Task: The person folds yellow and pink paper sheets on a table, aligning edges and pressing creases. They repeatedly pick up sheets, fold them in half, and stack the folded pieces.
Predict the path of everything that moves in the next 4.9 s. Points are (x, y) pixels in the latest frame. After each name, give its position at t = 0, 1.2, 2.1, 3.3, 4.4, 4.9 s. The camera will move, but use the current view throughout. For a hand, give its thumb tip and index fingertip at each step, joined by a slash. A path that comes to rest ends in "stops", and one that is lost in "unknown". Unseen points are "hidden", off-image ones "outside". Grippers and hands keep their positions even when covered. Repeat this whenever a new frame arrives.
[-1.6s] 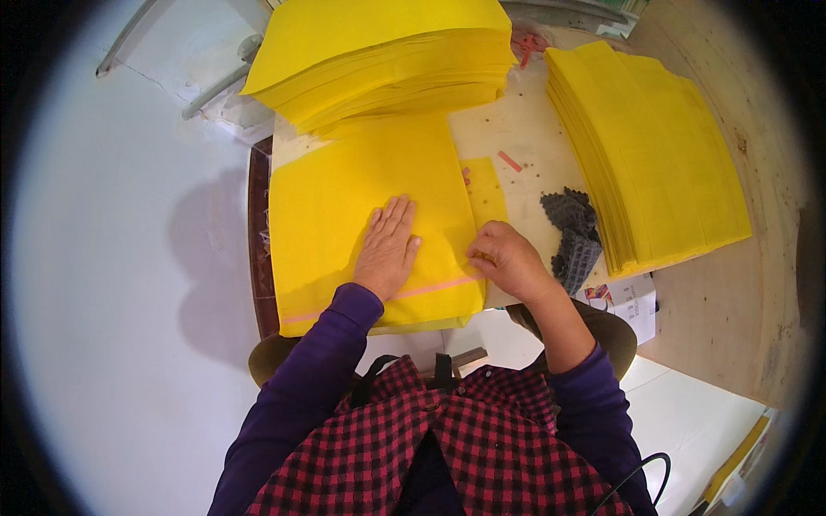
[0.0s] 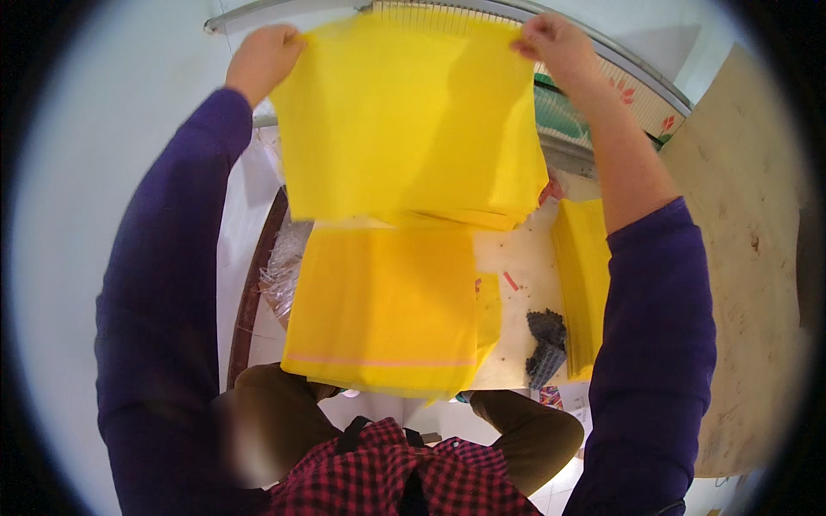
yellow paper sheet: (410, 119) (453, 92) (449, 122) (448, 133) stops
pink sheet with yellow backing: (381, 361) (381, 361) (381, 361) (381, 361) (401, 369) (397, 368)
left hand: (299, 38)/(291, 38) (388, 2)/(385, 4) (370, 145)/(381, 133) (429, 309)/(436, 292) (449, 299)/(434, 280) (436, 300)/(433, 282)
right hand: (527, 31)/(529, 35) (575, 61)/(574, 60) (536, 172)/(538, 169) (472, 280)/(474, 284) (450, 279)/(452, 283) (445, 279)/(448, 282)

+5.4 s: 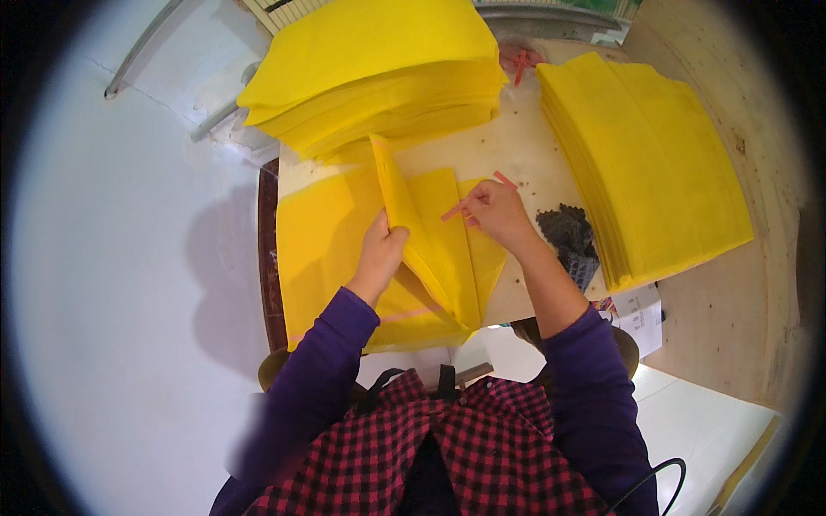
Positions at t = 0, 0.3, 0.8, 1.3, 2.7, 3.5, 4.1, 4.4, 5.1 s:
yellow paper sheet: (346, 245) (343, 250) (348, 248) (366, 248) (368, 249) (268, 220) (175, 170) (150, 79) (263, 32)
pink sheet with yellow backing: (407, 313) (407, 313) (419, 307) (432, 301) (336, 320) (387, 237) (374, 244) stops
small pink paper strip: (453, 212) (484, 214) (484, 222) stops
left hand: (403, 228)/(408, 210) (404, 226)/(410, 207) (413, 218)/(413, 199) (433, 213)/(407, 193) (450, 289)/(438, 251) (187, 252)/(199, 240) (86, 149)/(88, 157) unknown
right hand: (467, 201)/(466, 207) (498, 207)/(497, 213) (449, 262)/(457, 241) (457, 276)/(453, 261) (460, 291)/(450, 253) (464, 284)/(452, 256) stops

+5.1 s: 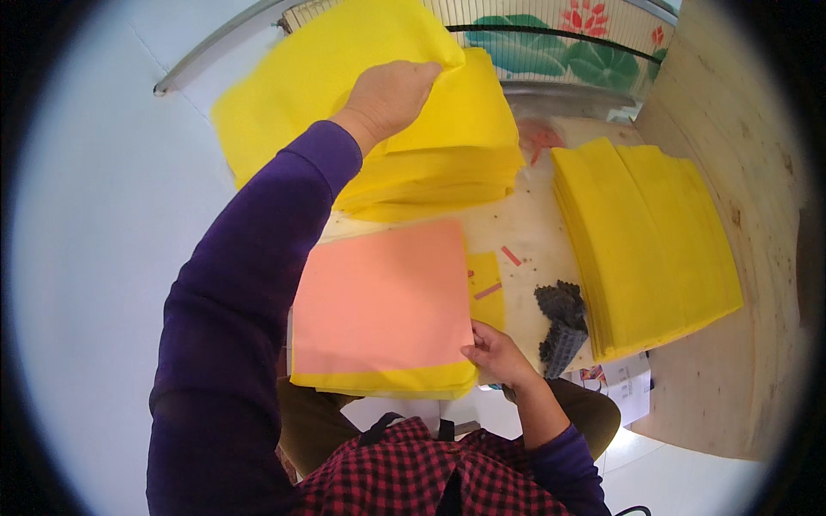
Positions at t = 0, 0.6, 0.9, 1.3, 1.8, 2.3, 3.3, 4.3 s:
yellow paper sheet: (316, 84) (392, 158) (392, 134) (407, 154) (383, 143) stops
pink sheet with yellow backing: (383, 299) (393, 297) (392, 300) (389, 298) (385, 304) (367, 310) (370, 305) (360, 300)
left hand: (424, 84)/(432, 71) (441, 94)/(449, 82) (436, 42)/(438, 40) (469, 56)/(459, 39) (335, 347)/(334, 323) (288, 379)/(290, 373) (418, 378)/(403, 336) (406, 345)/(408, 335)
right hand: (462, 350)/(455, 322) (461, 351)/(454, 323) (460, 352)/(454, 322) (459, 344)/(452, 324) (465, 347)/(462, 334) (482, 340)/(480, 327) (442, 331)/(444, 319) (505, 287)/(508, 285)

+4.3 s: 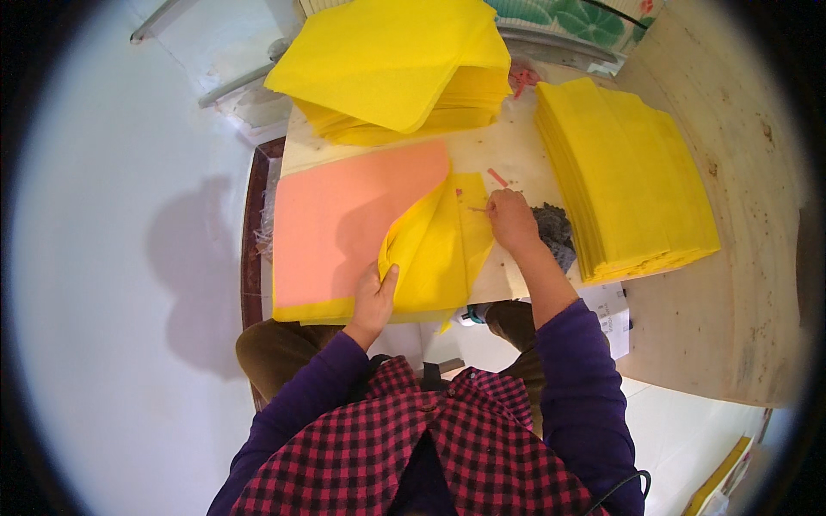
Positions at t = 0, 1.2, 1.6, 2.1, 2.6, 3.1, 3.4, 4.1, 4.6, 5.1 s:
pink sheet with yellow backing: (346, 222) (346, 223) (346, 223) (354, 223) (361, 222) stops
small pink paper strip: (480, 209) (450, 254) (449, 254) hidden hidden hidden hidden hidden hidden hidden
left hand: (395, 266)/(396, 258) (394, 265)/(400, 255) (393, 264)/(400, 258) (410, 274)/(408, 257) (428, 296)/(415, 258) (426, 293)/(418, 257) (429, 294)/(420, 257) (428, 292)/(421, 260) (431, 279)/(428, 253) (426, 267)/(426, 254)
right hand: (491, 210)/(494, 209) (460, 251)/(462, 250) (460, 245)/(463, 236) (430, 260)/(434, 245) (454, 261)/(444, 255) (460, 273)/(447, 262) (453, 285)/(442, 262) (452, 275)/(442, 265) stops

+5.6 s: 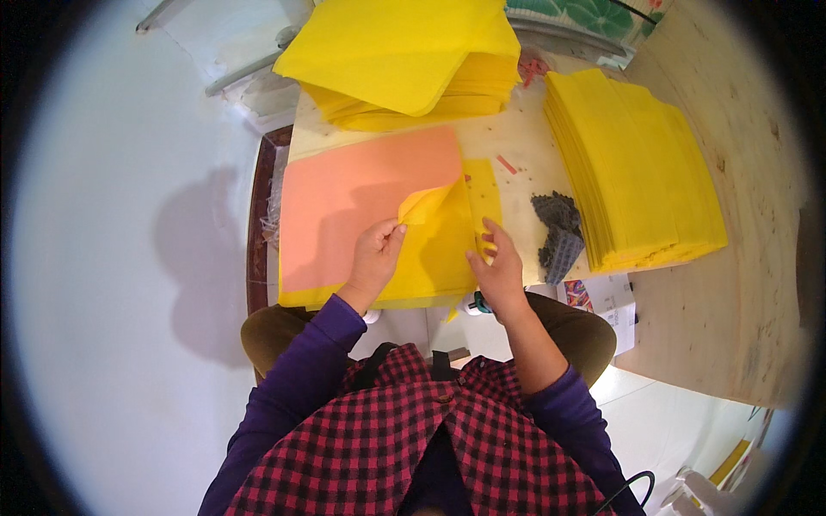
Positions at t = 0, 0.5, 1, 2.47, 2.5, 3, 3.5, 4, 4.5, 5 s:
pink sheet with yellow backing: (361, 204) (358, 208) (371, 218) (386, 9) (389, 13) (398, 37) (395, 49) stops
yellow paper sheet: (432, 258) (432, 258) (432, 258) (432, 258) (432, 258) (432, 258) (432, 258) (375, 224) stops
left hand: (402, 228)/(405, 229) (404, 238)/(400, 221) (285, 292)/(283, 280) (284, 64)/(302, 39) (291, 66)/(310, 42) (346, 95)/(353, 59) (318, 146)/(308, 120) (302, 250)/(304, 243) (306, 241)/(310, 230) (308, 230)/(313, 219)
right hand: (474, 252)/(486, 219) (440, 196)/(429, 193) (428, 181)/(404, 172) outside outside (561, 36)/(563, 26) (501, 185)/(497, 175) (436, 244)/(432, 232) (449, 230)/(445, 217) (440, 225)/(438, 210)

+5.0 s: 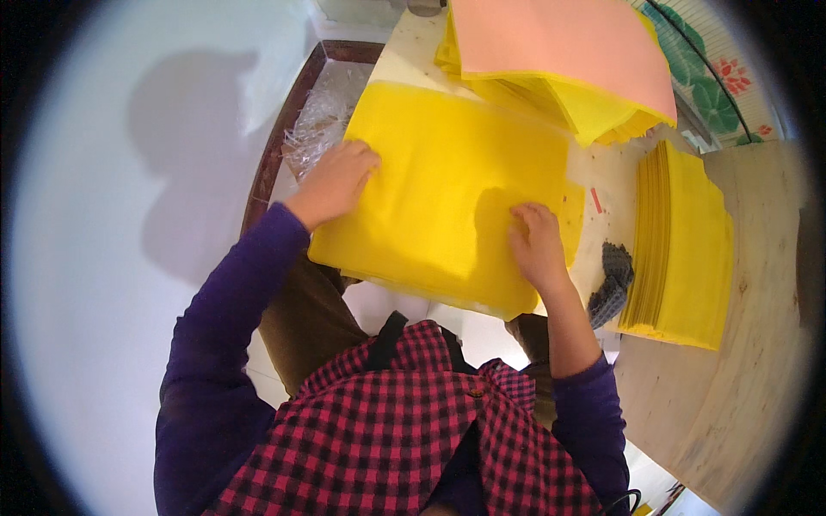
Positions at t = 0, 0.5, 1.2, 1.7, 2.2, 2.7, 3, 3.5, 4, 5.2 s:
yellow paper sheet: (445, 193) (446, 191) (459, 199) (445, 198) (468, 210) stops
left hand: (366, 174)/(376, 162) (373, 163)/(381, 152) (377, 184)/(386, 174) (297, 183)/(309, 172) (318, 204)/(324, 184) (324, 210)/(325, 183) (330, 217)/(335, 198) (330, 217)/(334, 199) (329, 216)/(334, 199) (336, 221)/(341, 199)
right hand: (515, 229)/(518, 212) (514, 217)/(518, 199) (509, 231)/(514, 210) (552, 269)/(557, 251) (549, 284)/(550, 272) (538, 275)/(543, 262) (537, 272)/(540, 264) (537, 268)/(539, 261) stops

